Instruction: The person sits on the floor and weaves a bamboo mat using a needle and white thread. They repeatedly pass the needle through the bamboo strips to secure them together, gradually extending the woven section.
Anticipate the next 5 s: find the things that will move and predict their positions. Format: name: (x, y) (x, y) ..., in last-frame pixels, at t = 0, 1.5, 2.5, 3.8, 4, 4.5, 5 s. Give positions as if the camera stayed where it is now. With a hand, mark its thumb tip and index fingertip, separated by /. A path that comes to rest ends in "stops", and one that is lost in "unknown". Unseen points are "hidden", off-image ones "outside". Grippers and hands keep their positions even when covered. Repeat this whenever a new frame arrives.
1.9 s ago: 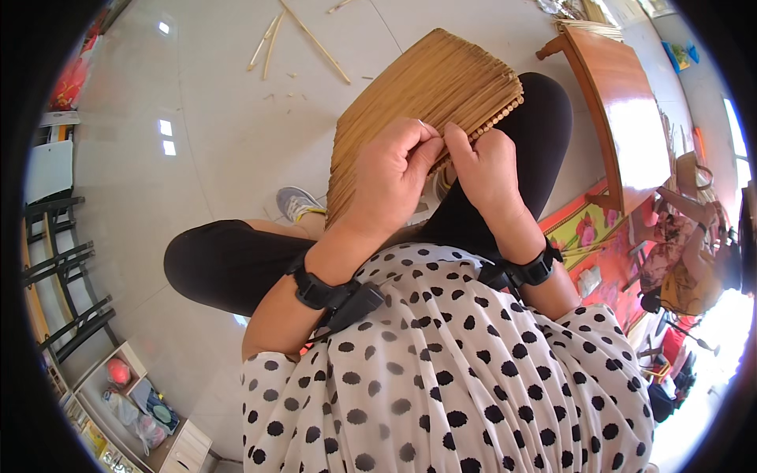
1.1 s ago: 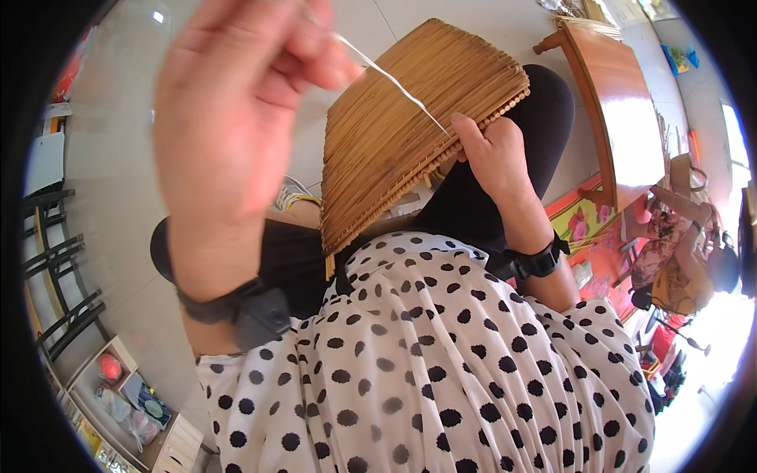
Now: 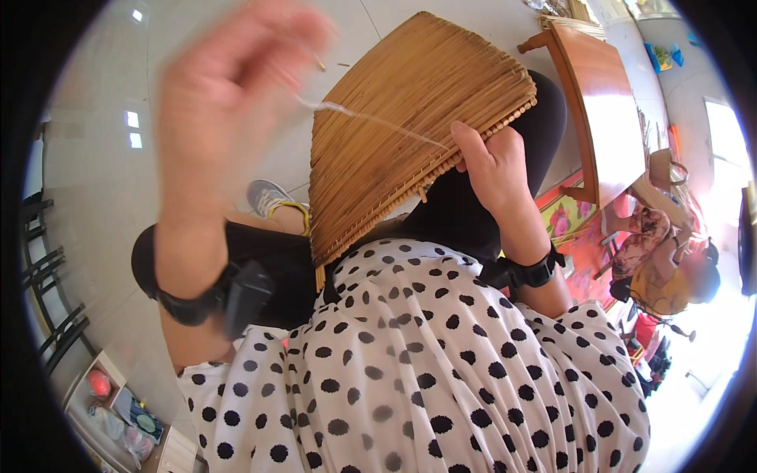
woven bamboo mat: (405, 122) (421, 104) (272, 50) (266, 96) (285, 126) (301, 138) (308, 139)
needle with white thread: (355, 115) (429, 148) hidden (239, 100) (254, 112) (255, 127) (283, 120)
left hand: (305, 47)/(309, 53) (388, 165)/(381, 170) (198, 127)/(204, 114) (233, 133)/(236, 87) (245, 143)/(249, 98) (250, 175)/(250, 128) (273, 163)/(274, 124)
right hand: (453, 128)/(460, 151) (455, 134)/(452, 143) (236, 138)/(264, 70) (293, 111)/(258, 57) (304, 125)/(270, 71) (326, 128)/(303, 73) (339, 141)/(315, 82)

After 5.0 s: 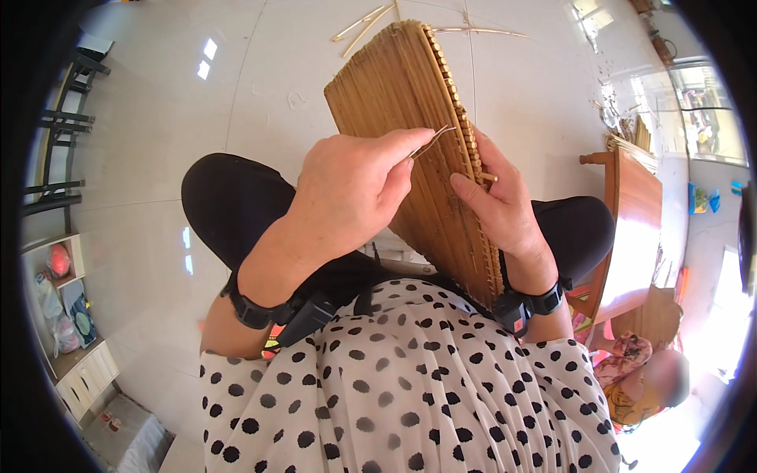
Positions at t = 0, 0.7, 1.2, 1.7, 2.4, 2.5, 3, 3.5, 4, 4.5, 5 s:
woven bamboo mat: (426, 163) (427, 162) (423, 162) (373, 138) (366, 147) (367, 147) (361, 145) (365, 147) (369, 146) stops
needle with white thread: (432, 141) (432, 139) (429, 141) (354, 177) (324, 199) (324, 200) (324, 210) (328, 206) (323, 207) (324, 200) (349, 213)
left hand: (403, 168)/(422, 139) (404, 165)/(423, 138) (392, 168)/(411, 143) (334, 195)/(346, 173) (311, 220)/(313, 205) (312, 220)/(312, 200) (319, 234)/(322, 192) (324, 221)/(322, 201) (321, 231)/(320, 217) (316, 215)/(317, 206) (342, 186)/(335, 189)
right hand: (451, 179)/(454, 122) (449, 180)/(450, 122) (444, 185)/(445, 125) (399, 207)/(394, 137) (378, 230)/(361, 166) (379, 229)/(362, 165) (378, 229)/(359, 163) (376, 228)/(356, 166) (377, 228)/(359, 163) (379, 225)/(357, 164) (382, 227)/(364, 165)

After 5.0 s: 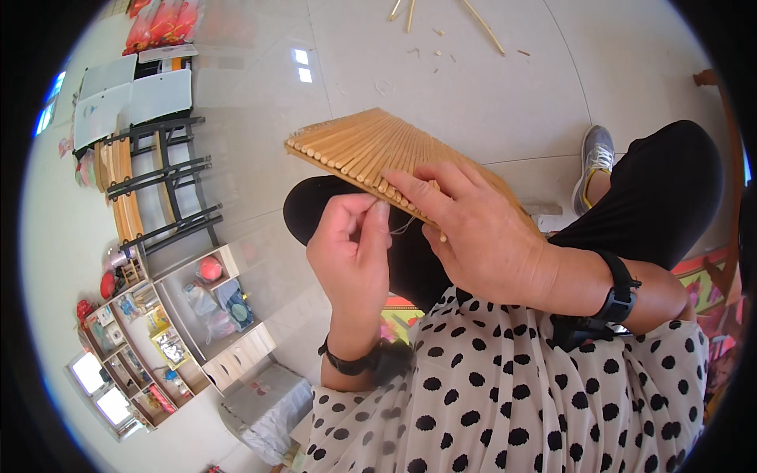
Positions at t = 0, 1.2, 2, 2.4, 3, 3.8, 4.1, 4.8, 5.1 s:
woven bamboo mat: (396, 151) (369, 147) (505, 95) (560, 110) (549, 101) (567, 127) (557, 121) (554, 127) (539, 119)
needle with white thread: (393, 222) hidden (519, 64) (597, 116) (591, 177) (556, 180) (552, 159) (528, 178) (471, 175)
left hand: (378, 200)/(376, 204) (310, 177)/(279, 151) (443, 134)/(431, 120) (573, 203)/(569, 200) (577, 171)/(555, 181) (514, 206)/(496, 208) (506, 147)/(506, 149) (473, 140)/(489, 142) (372, 162)/(385, 159)
right hand: (434, 227)/(392, 175) (434, 208)/(396, 155) (526, 151)/(525, 159) (596, 138)/(607, 154) (594, 188)/(608, 199) (623, 177)/(628, 198) (611, 179)/(619, 198) (583, 193)/(599, 203) (572, 189)/(585, 206)

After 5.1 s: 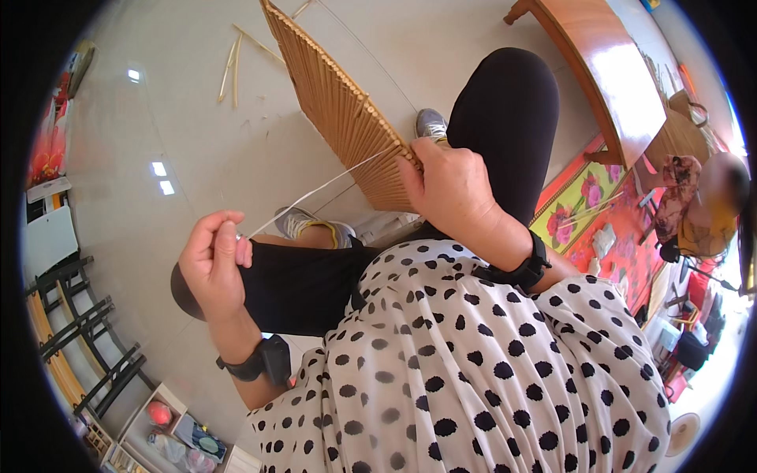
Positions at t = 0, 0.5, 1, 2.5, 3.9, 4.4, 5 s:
woven bamboo mat: (347, 122) (346, 126) (347, 124) (330, 134) (305, 130) (307, 122) (309, 122)
needle with white thread: (307, 195) (349, 156) (391, 149) (380, 160) (342, 196) (342, 192) (345, 190)
left hand: (223, 220)/(234, 214) (316, 166)/(319, 158) (374, 173)/(377, 162) (362, 185)/(364, 180) (331, 215)/(343, 177) (329, 212)/(342, 177) (336, 196)/(346, 176)
right hand: (401, 161)/(422, 169) (410, 147)/(421, 142) (416, 148)/(426, 142) (395, 169)/(411, 165) (382, 203)/(372, 169) stops

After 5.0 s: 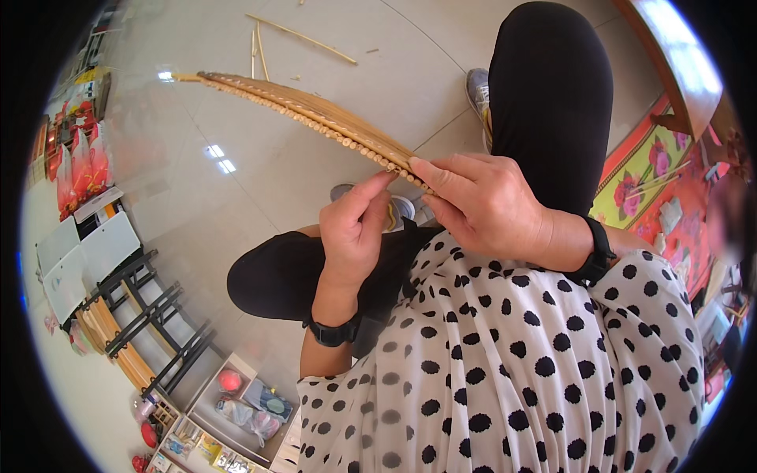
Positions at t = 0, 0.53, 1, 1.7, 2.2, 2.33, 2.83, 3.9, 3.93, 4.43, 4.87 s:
woven bamboo mat: (337, 123) (326, 132) (324, 144) (321, 153) (319, 166) (317, 164) (298, 156) (300, 163) (300, 161) (345, 143) (329, 71)
needle with white thread: (392, 186) (384, 191) (377, 206) (374, 216) (376, 222) (374, 220) (370, 224) hidden hidden (380, 129) (340, 9)
left hand: (382, 192)/(390, 172) (376, 201)/(378, 184) (370, 218)/(374, 194) (366, 238)/(369, 202) (362, 229)/(364, 217) (362, 224)/(364, 220) (361, 232)/(361, 232) (311, 222)/(293, 205) (295, 220)/(275, 200) (294, 122)/(304, 109) (306, 91)/(294, 82)
right hand: (435, 197)/(417, 165) (426, 203)/(409, 171) (419, 213)/(401, 181) (418, 220)/(395, 188) (412, 231)/(389, 197) (414, 227)/(389, 199) (413, 231)/(387, 202) (413, 214)/(386, 186) (413, 209)/(387, 182) (417, 128)/(395, 88) (395, 24)/(433, 46)

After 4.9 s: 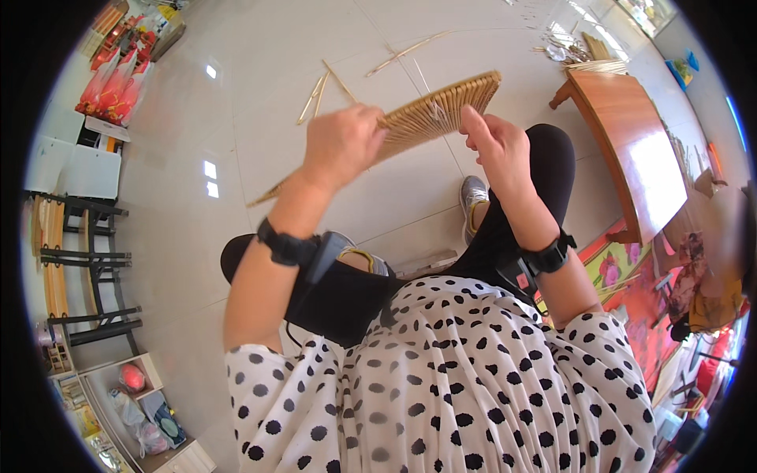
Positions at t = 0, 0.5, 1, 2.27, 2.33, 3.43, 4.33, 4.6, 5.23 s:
woven bamboo mat: (402, 128) (424, 147) (428, 130) (413, 157) (414, 156) (413, 139) (372, 156) (355, 129) (338, 188)
needle with white thread: (428, 95) (445, 116) (452, 154) (319, 179) (326, 178) (412, 165) (354, 135) (337, 128) (314, 241)
left hand: (382, 132)/(378, 122) (429, 185)/(423, 166) (445, 161)/(447, 155) (245, 170)/(258, 158) (275, 165)/(286, 157) (396, 180)/(401, 171) (335, 147)/(342, 138) (322, 143)/(328, 133) (312, 257)/(309, 225)
right hand: (458, 115)/(467, 138) (469, 126)/(478, 150) (461, 142)/(471, 164) (435, 139)/(459, 157) (440, 139)/(463, 157) (445, 139)/(457, 154) (357, 197)/(384, 131) (363, 166)/(362, 113) (367, 244)/(327, 199)

